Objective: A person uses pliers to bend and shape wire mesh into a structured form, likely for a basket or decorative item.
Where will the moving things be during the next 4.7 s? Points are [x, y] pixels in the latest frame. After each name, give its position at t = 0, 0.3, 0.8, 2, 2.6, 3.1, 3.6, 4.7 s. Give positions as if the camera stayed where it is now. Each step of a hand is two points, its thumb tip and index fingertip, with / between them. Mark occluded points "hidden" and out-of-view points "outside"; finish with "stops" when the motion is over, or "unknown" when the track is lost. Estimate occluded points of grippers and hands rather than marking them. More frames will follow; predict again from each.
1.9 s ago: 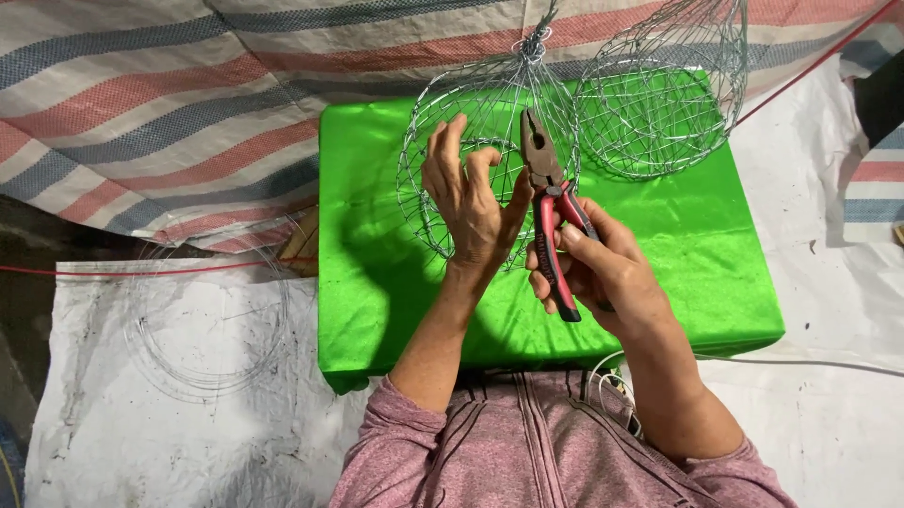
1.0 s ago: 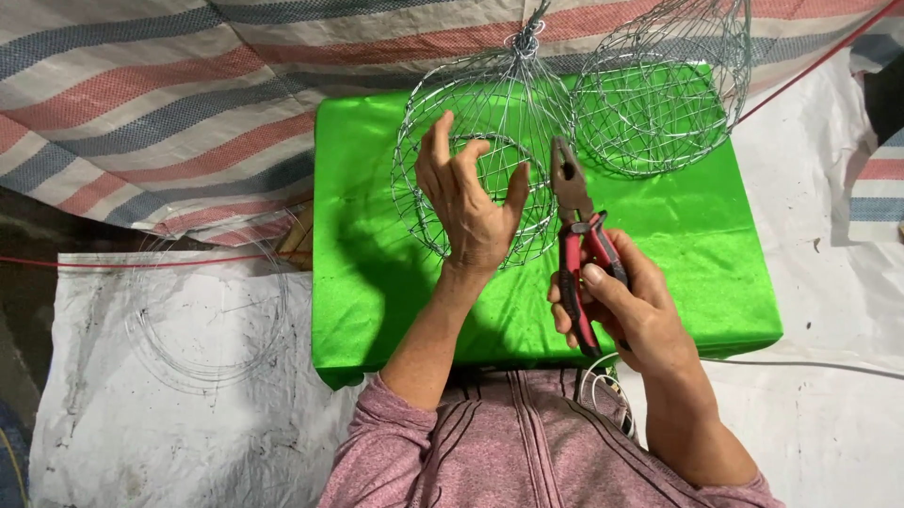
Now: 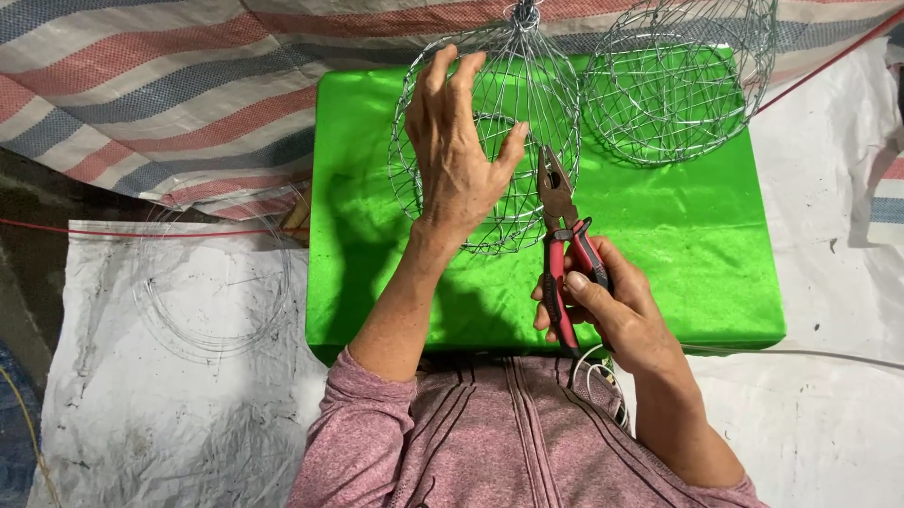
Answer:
red and black pliers: [565, 231] [559, 233] [555, 230] [556, 242] [593, 227] [600, 234] [592, 231] [564, 216]
wire mesh basket with twisted top: [484, 138] [485, 139] [485, 138] [479, 139] [483, 133] [476, 141] [408, 112] [505, 132]
left hand: [520, 126]/[479, 63] [519, 126]/[481, 62] [519, 113]/[479, 58] [517, 111]/[469, 61] [469, 83]/[448, 99] [439, 54]/[435, 86] [361, 25]/[350, 59] [548, 74]/[481, 7]
right hand: [573, 280]/[559, 255] [566, 280]/[552, 256] [559, 279]/[551, 248] [565, 288]/[551, 269] [596, 272]/[585, 254] [603, 282]/[591, 258] [595, 278]/[584, 256] [563, 262]/[555, 240]

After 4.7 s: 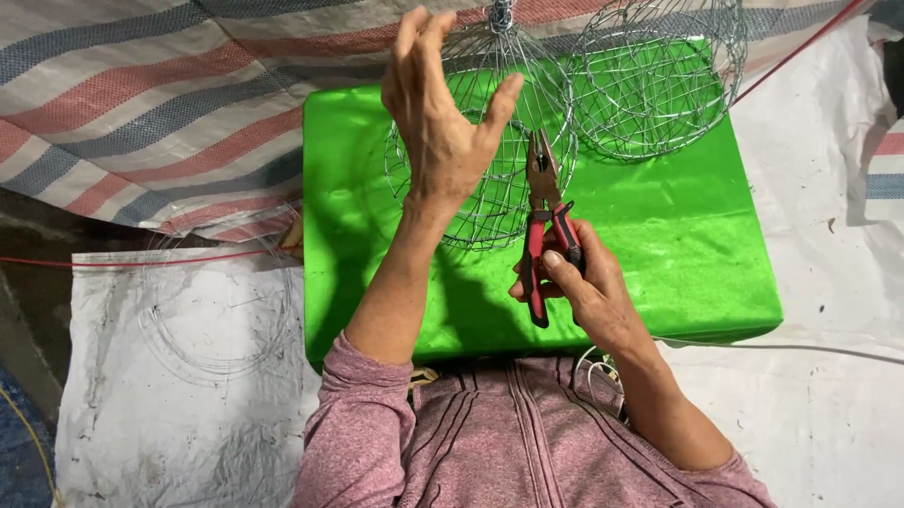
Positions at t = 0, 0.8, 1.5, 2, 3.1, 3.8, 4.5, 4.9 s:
red and black pliers: [547, 213] [545, 202] [561, 228] [550, 229] [527, 218] [574, 222] [533, 222] [543, 215]
left hand: [519, 78]/[450, 19] [531, 91]/[469, 32] [500, 120]/[446, 74] [500, 140]/[464, 121] [511, 177]/[497, 173] [505, 167]/[496, 168] [516, 172]/[496, 166] [528, 168]/[498, 170]
right hand: [549, 258]/[541, 237] [549, 240]/[547, 230] [565, 272]/[557, 245] [560, 274]/[548, 247] [545, 259]/[528, 245] [591, 265]/[575, 248] [550, 261]/[536, 247] [555, 255]/[539, 234]

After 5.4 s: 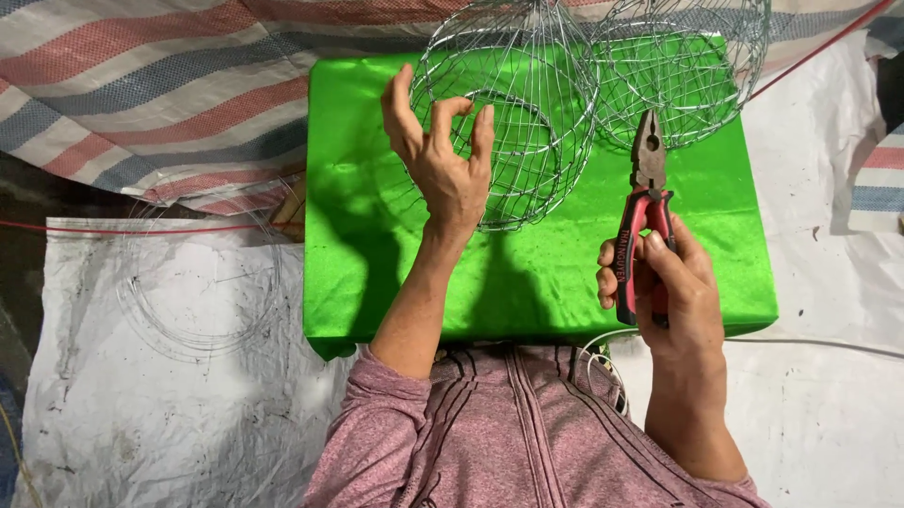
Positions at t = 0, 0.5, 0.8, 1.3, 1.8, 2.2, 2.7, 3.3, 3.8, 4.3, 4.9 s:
red and black pliers: [648, 195] [642, 208] [651, 211] [612, 228] [487, 258] [489, 250] [501, 233] [500, 221] [493, 214] [488, 212] [494, 203]
wire mesh basket with twisted top: [500, 110] [506, 111] [519, 117] [506, 119] [500, 119] [500, 119] [497, 112] stops
left hand: [487, 107]/[471, 113] [474, 100]/[463, 114] [452, 46]/[456, 80] [422, 53]/[426, 61] [500, 272]/[507, 301] [512, 274]/[516, 274] [510, 257]/[528, 256] [506, 243]/[532, 248] [501, 232]/[517, 241] [499, 233]/[509, 237] [505, 218]/[515, 238]
right hand: [648, 239]/[634, 211] [638, 252]/[630, 224] [648, 258]/[638, 226] [605, 276]/[603, 240] [497, 284]/[493, 250] [558, 186]/[594, 117] [537, 131]/[565, 83] [535, 136]/[559, 87] [515, 143]/[551, 96] stops

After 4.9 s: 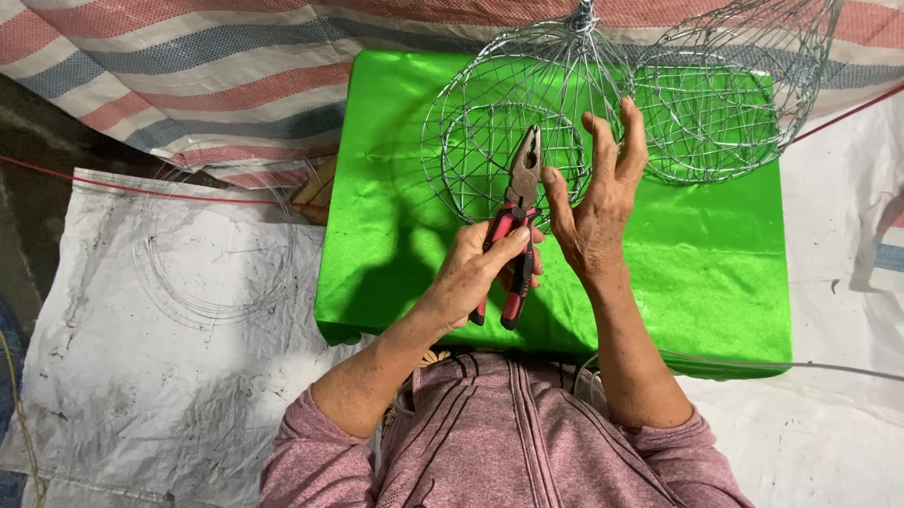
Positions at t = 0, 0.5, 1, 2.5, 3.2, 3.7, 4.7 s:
red and black pliers: [517, 213] [517, 236] [504, 220] [538, 239] [548, 228] [543, 221] [608, 243]
wire mesh basket with twisted top: [527, 126] [529, 126] [528, 128] [533, 123] [538, 124] [539, 123] [550, 121]
left hand: [526, 230]/[533, 251] [523, 256]/[540, 264] [507, 238]/[532, 248] [538, 258]/[563, 267] [553, 245]/[578, 252] [550, 241]/[573, 245] [594, 268]/[614, 239]
right hand: [545, 162]/[584, 114] [547, 163]/[587, 113] [549, 162]/[586, 115] [576, 157]/[591, 116] [576, 159]/[591, 118] [566, 163]/[582, 123] [589, 290]/[578, 279]

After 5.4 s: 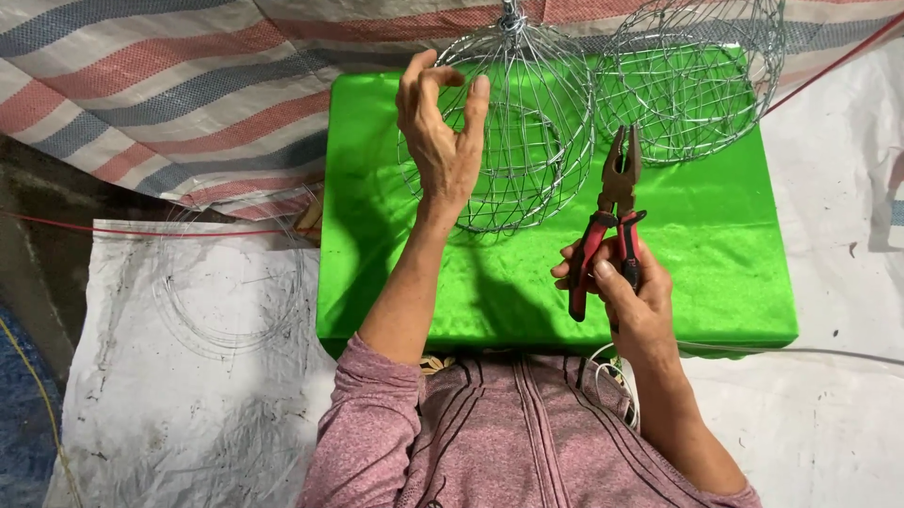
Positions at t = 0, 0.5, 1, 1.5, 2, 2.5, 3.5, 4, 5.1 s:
red and black pliers: [614, 217] [620, 226] [570, 248] [550, 237] [542, 230] [541, 235] [542, 230] [570, 234] [570, 208]
wire mesh basket with twisted top: [499, 127] [501, 115] [492, 139] stops
left hand: [481, 86]/[463, 88] [457, 55]/[450, 48] [462, 63]/[465, 58] [513, 180]/[449, 114] [514, 185]/[449, 119] [519, 193]/[451, 116] [525, 185]/[455, 114] [521, 179]/[452, 113] [533, 133]/[457, 67]
right hand: [597, 268]/[596, 243] [605, 277]/[598, 248] [570, 303]/[560, 284] [570, 288]/[552, 286] [563, 279]/[534, 260] [572, 278]/[548, 281] [558, 266]/[546, 271] [595, 279]/[573, 273] [580, 252]/[560, 238]

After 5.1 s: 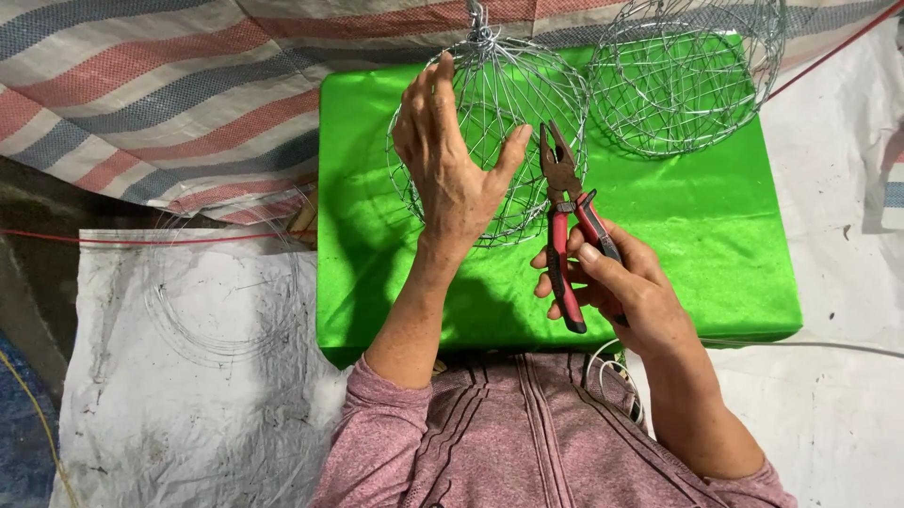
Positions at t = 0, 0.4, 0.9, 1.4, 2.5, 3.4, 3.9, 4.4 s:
red and black pliers: [569, 206] [572, 204] [581, 219] [583, 242] [639, 236] [588, 243] [579, 236] [572, 231]
left hand: [528, 129]/[448, 65] [529, 130]/[450, 68] [518, 141]/[436, 78] [460, 175]/[430, 161] [435, 125]/[417, 104] [412, 128]/[399, 71] [540, 136]/[452, 56] [536, 127]/[459, 57]
right hand: [582, 251]/[561, 237] [581, 251]/[572, 243] [599, 269]/[583, 257] [598, 284]/[589, 277] [654, 284]/[631, 281] [605, 287]/[585, 263] [591, 279]/[576, 263] [581, 272]/[567, 256]

